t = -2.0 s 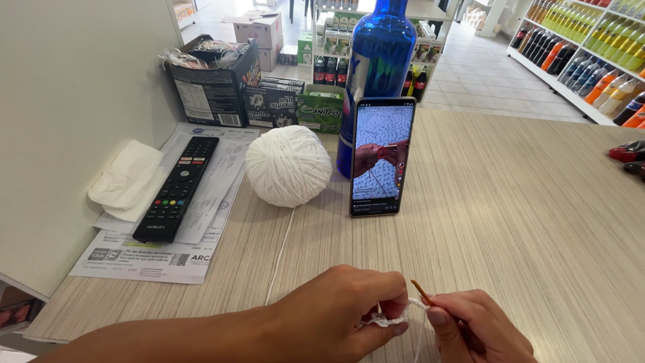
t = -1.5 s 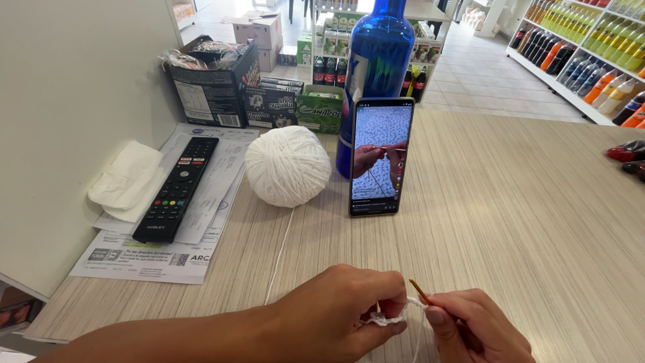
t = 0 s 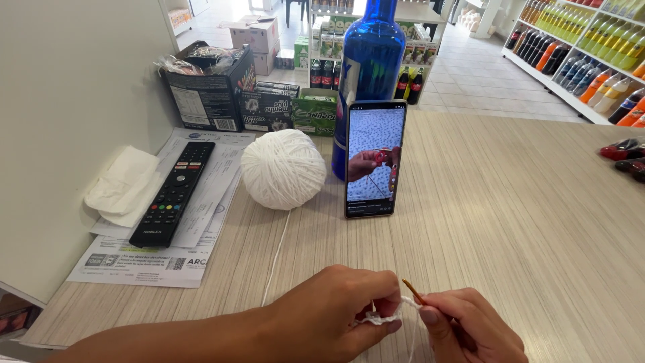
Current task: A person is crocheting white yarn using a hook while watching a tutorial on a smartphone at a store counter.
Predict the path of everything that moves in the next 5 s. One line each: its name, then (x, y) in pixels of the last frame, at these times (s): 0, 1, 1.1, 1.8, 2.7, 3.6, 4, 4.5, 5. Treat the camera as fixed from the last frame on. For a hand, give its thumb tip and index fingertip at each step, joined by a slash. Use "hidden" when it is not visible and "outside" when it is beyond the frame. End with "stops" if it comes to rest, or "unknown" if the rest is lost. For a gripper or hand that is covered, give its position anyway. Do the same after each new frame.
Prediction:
white crocheted yarn chain: (385, 319) (402, 322) stops
left hand: (398, 327)/(383, 317) (357, 247)/(354, 239) (357, 248)/(353, 240) (359, 250)/(351, 246) (360, 255)/(351, 251) (357, 254)/(363, 227) (355, 260)/(361, 237) (333, 244)/(340, 239) (361, 225)/(360, 196)
right hand: (421, 309)/(418, 301) (426, 315)/(420, 306) (427, 316)/(421, 307) (425, 316)/(418, 307) (425, 313)/(417, 305) (425, 314)/(417, 305) (428, 313)/(419, 302) (431, 313)/(421, 304) (435, 313)/(425, 306)

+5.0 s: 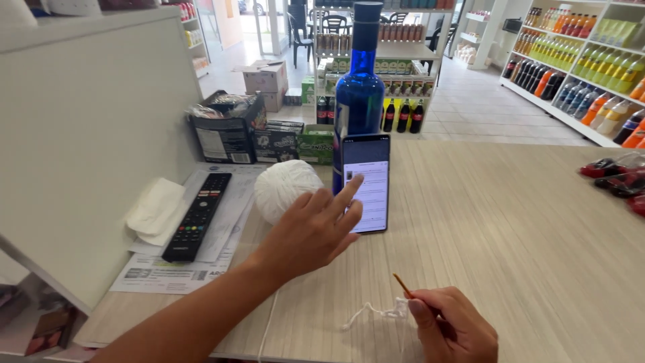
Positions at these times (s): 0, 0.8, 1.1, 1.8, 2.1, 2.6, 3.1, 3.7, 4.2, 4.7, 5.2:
left hand: (355, 234)/(352, 208) (356, 229)/(343, 201) (361, 230)/(341, 199) (342, 223)/(342, 221) (344, 232)/(347, 232) (350, 237)/(346, 241) (353, 243)/(349, 243) stops

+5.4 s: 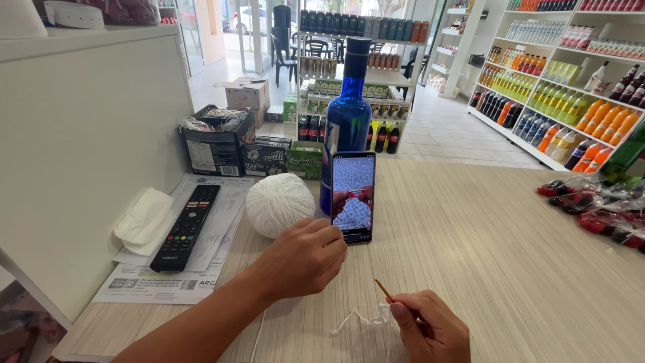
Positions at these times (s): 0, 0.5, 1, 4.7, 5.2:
orange-gold crochet hook: (392, 299) (393, 300) (392, 299) (379, 297) (379, 299)

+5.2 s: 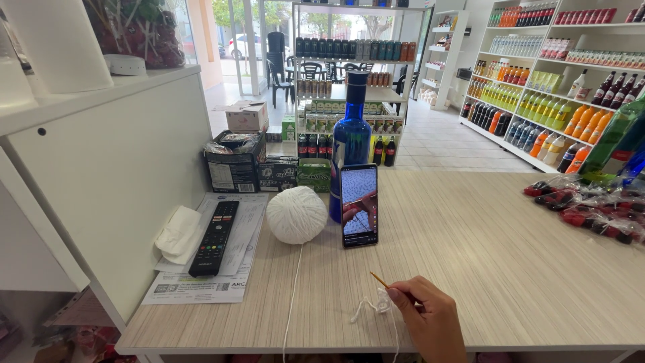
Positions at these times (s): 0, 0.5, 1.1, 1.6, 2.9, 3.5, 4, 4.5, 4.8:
right hand: (390, 291)/(386, 292) (389, 293)/(386, 295) (388, 293)/(385, 296) (389, 294)/(384, 296) (389, 294)/(385, 296) (389, 290)/(385, 294) (400, 286)/(387, 286) (394, 288)/(391, 274) (395, 287)/(388, 274)

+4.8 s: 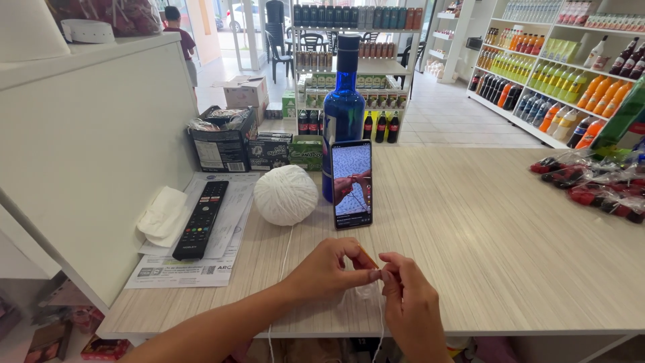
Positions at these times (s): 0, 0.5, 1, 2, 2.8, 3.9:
orange-gold crochet hook: (379, 269) (382, 277) (386, 282) (400, 281) (421, 280) (484, 309)
white crocheted yarn chain: (368, 287) (355, 267) (359, 266) (357, 275) (346, 271) (348, 256)
left hand: (380, 274)/(375, 275) (367, 262)/(367, 265) (369, 262)/(365, 265) (369, 266)/(365, 270) (364, 265)/(361, 268) (352, 254)/(358, 254)
right hand: (387, 272)/(381, 259) (381, 284)/(377, 276) (385, 290)/(383, 280) (372, 276)/(370, 286) (391, 277)/(390, 287) (452, 295)/(450, 304)

